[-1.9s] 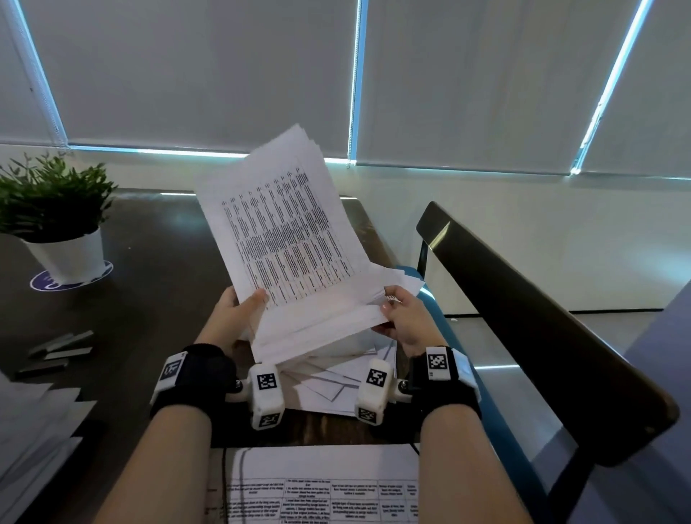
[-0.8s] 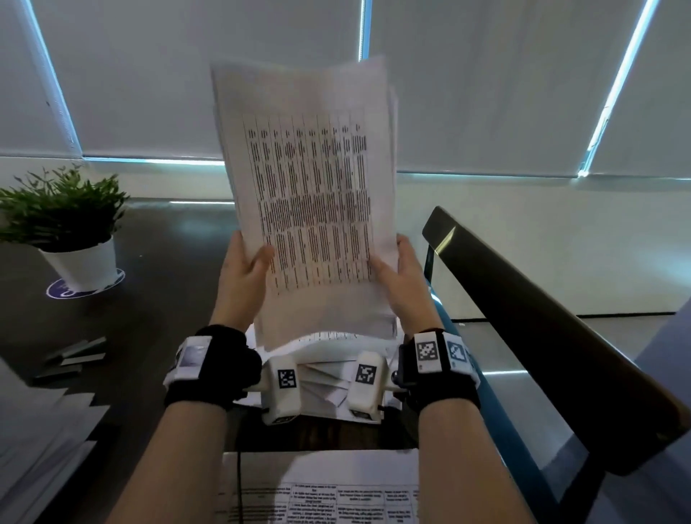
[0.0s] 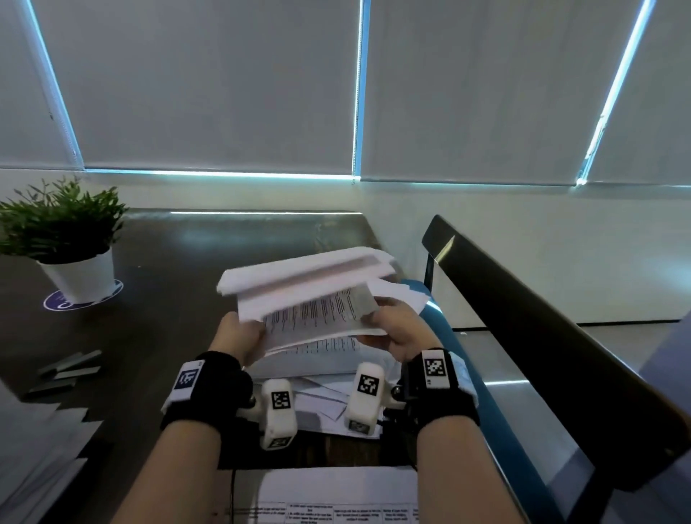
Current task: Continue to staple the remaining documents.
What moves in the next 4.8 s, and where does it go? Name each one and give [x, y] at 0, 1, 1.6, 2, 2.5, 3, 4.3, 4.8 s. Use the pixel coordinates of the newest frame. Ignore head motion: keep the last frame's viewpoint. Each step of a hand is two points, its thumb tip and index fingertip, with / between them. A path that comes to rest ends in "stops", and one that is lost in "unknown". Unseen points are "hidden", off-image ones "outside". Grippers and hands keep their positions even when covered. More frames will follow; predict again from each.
sheaf of printed table sheets: [310, 297] [311, 225] [329, 249] [320, 245] [343, 248] [338, 267] [327, 272] [344, 219]
left hand: [257, 325]/[260, 323] [261, 239]/[259, 228] [288, 221]/[271, 217] [276, 244]/[277, 251] [232, 276]/[224, 252] [235, 266]/[231, 254] [232, 289]/[236, 278] [230, 226]/[237, 219]
right hand: [362, 323]/[356, 310] [360, 274]/[364, 255] [355, 258]/[361, 250] [356, 295]/[363, 291] [412, 279]/[416, 268] [412, 278]/[412, 268] [386, 285]/[394, 283] [431, 237]/[432, 235]

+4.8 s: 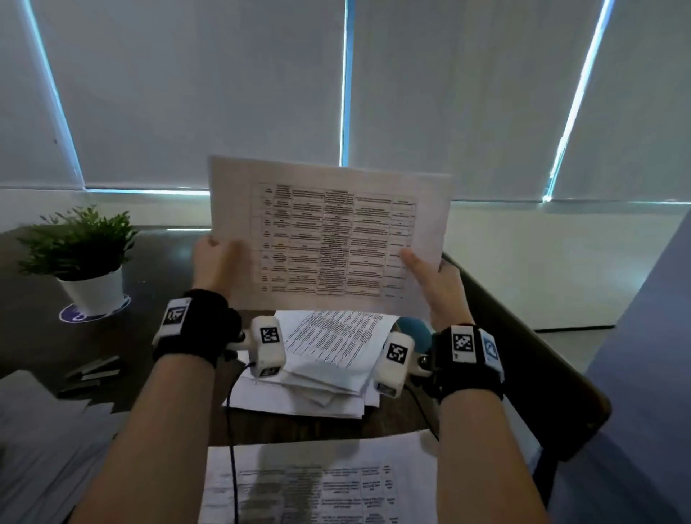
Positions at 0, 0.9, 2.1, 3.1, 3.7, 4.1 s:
sheaf of printed table sheets: [329, 240] outside hidden hidden hidden hidden
sheaf of printed table sheets: [324, 351] [324, 351] [328, 339] [337, 327] [326, 337] [355, 307]
left hand: [236, 247]/[241, 241] [162, 497]/[149, 490] [266, 345]/[256, 358] [261, 359]/[256, 368] [262, 341]/[259, 345] [263, 369]/[248, 375]
right hand: [399, 254]/[401, 252] [429, 494]/[440, 475] [373, 353]/[377, 351] [395, 336]/[394, 342] [377, 344]/[381, 342] [402, 331]/[402, 326]

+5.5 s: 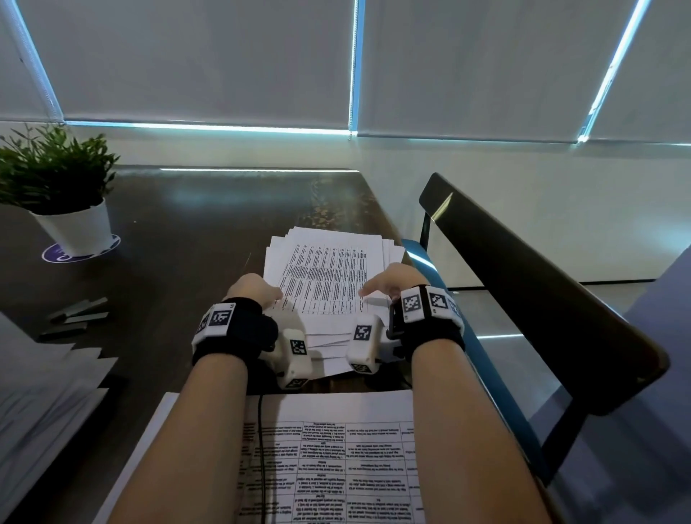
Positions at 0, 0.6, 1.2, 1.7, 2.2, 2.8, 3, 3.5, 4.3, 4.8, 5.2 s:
sheaf of printed table sheets: [327, 281] [329, 280] [328, 282] [334, 278] [366, 185] [349, 191] [336, 133] [337, 176] [345, 194] [335, 219] [333, 222]
left hand: [281, 294]/[266, 301] [286, 288]/[270, 298] [292, 285]/[270, 297] [294, 287]/[283, 293] [303, 220]/[288, 199] [292, 167]/[291, 161] [294, 122]/[271, 110] [294, 169]/[275, 152] [242, 233]/[232, 214] [228, 211]/[231, 193] [244, 216]/[239, 203]
right hand: [365, 293]/[375, 295] [369, 288]/[381, 285] [372, 291]/[381, 288] [377, 285]/[384, 282] [390, 220]/[391, 214] [375, 185]/[378, 178] [375, 160]/[379, 146] [368, 191]/[374, 185] [413, 227]/[417, 214] [420, 202]/[418, 203] [399, 221]/[400, 221]

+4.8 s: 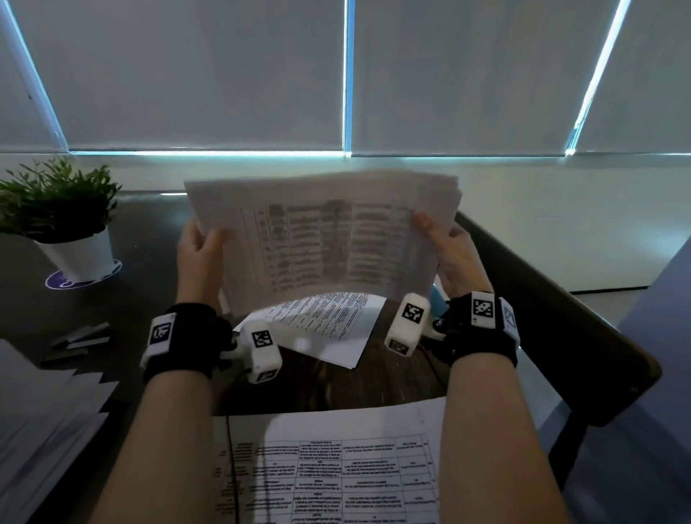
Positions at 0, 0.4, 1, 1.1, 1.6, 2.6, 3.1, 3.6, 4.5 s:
sheaf of printed table sheets: [327, 240] [326, 243] [384, 270] [382, 268] [317, 284] [330, 253] [323, 251] [327, 263] [329, 263]
loose printed sheet: [322, 323] [322, 323] [324, 306] [325, 305] [263, 270] hidden hidden hidden hidden
left hand: [225, 236]/[227, 219] [241, 240]/[236, 228] [280, 328]/[262, 324] [272, 316]/[265, 316] [286, 296]/[293, 298] [239, 246]/[228, 231] [240, 251]/[242, 235] [217, 246]/[217, 198] [231, 246]/[227, 191]
right hand: [408, 222]/[407, 222] [389, 240]/[391, 240] [410, 297]/[408, 282] [404, 292]/[401, 274] [342, 319]/[336, 316] [404, 255]/[407, 246] [390, 249]/[394, 233] [426, 220]/[418, 176] [419, 221]/[426, 169]

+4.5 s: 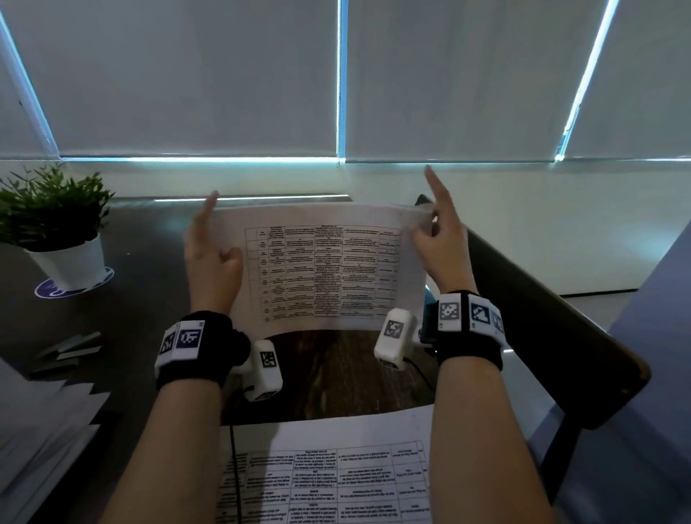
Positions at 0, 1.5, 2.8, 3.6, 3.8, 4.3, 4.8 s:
sheaf of printed table sheets: [324, 270] [325, 272] [326, 216] outside outside hidden hidden
thick stack of printed documents: [326, 471] [326, 471] [326, 471] [326, 471] [326, 471] [317, 458] [332, 431]
left hand: [226, 254]/[222, 199] [217, 247]/[223, 219] [225, 220]/[221, 222] outside outside outside/[159, 495] outside/[147, 421]
right hand: [413, 228]/[419, 177] [423, 209]/[415, 223] [399, 220]/[406, 216] outside/[482, 494] outside/[481, 516] [457, 516]/[488, 509] [545, 506]/[521, 394]

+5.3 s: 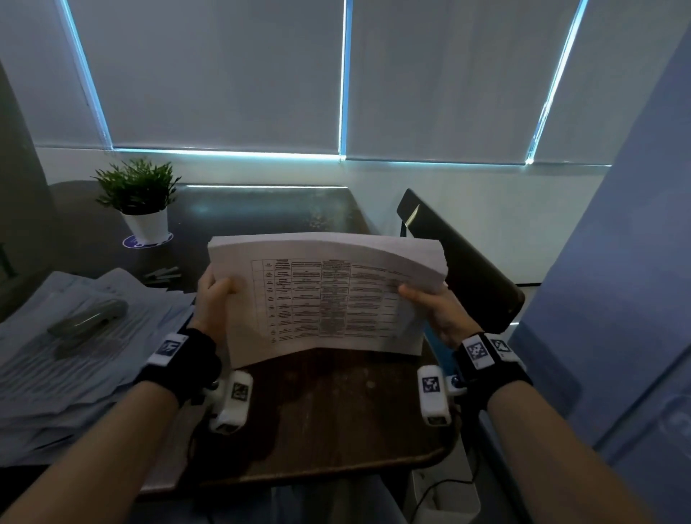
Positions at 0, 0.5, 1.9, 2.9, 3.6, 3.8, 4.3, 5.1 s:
thick stack of printed documents: [327, 294] [327, 299] [302, 338] stops
grey stapler: [89, 321] [89, 321] [89, 321] [89, 321] [170, 275] [262, 311] [312, 315] hidden
uneven bundle of printed papers: [76, 346] [76, 346] [76, 346] [143, 343] [153, 338] [153, 338] [129, 339] [84, 248]
left hand: [236, 284]/[242, 265] [228, 279]/[235, 258] [245, 307]/[237, 315] [133, 344]/[101, 329] [173, 274]/[173, 278] [241, 306]/[239, 297] [98, 336]/[59, 326] [27, 246]/[30, 244]
right hand: [402, 287]/[401, 270] [403, 283]/[401, 269] [317, 285]/[338, 291] [147, 342]/[156, 348] [207, 265]/[225, 271] [256, 291]/[259, 297] [184, 314]/[203, 311] [139, 254]/[134, 243]

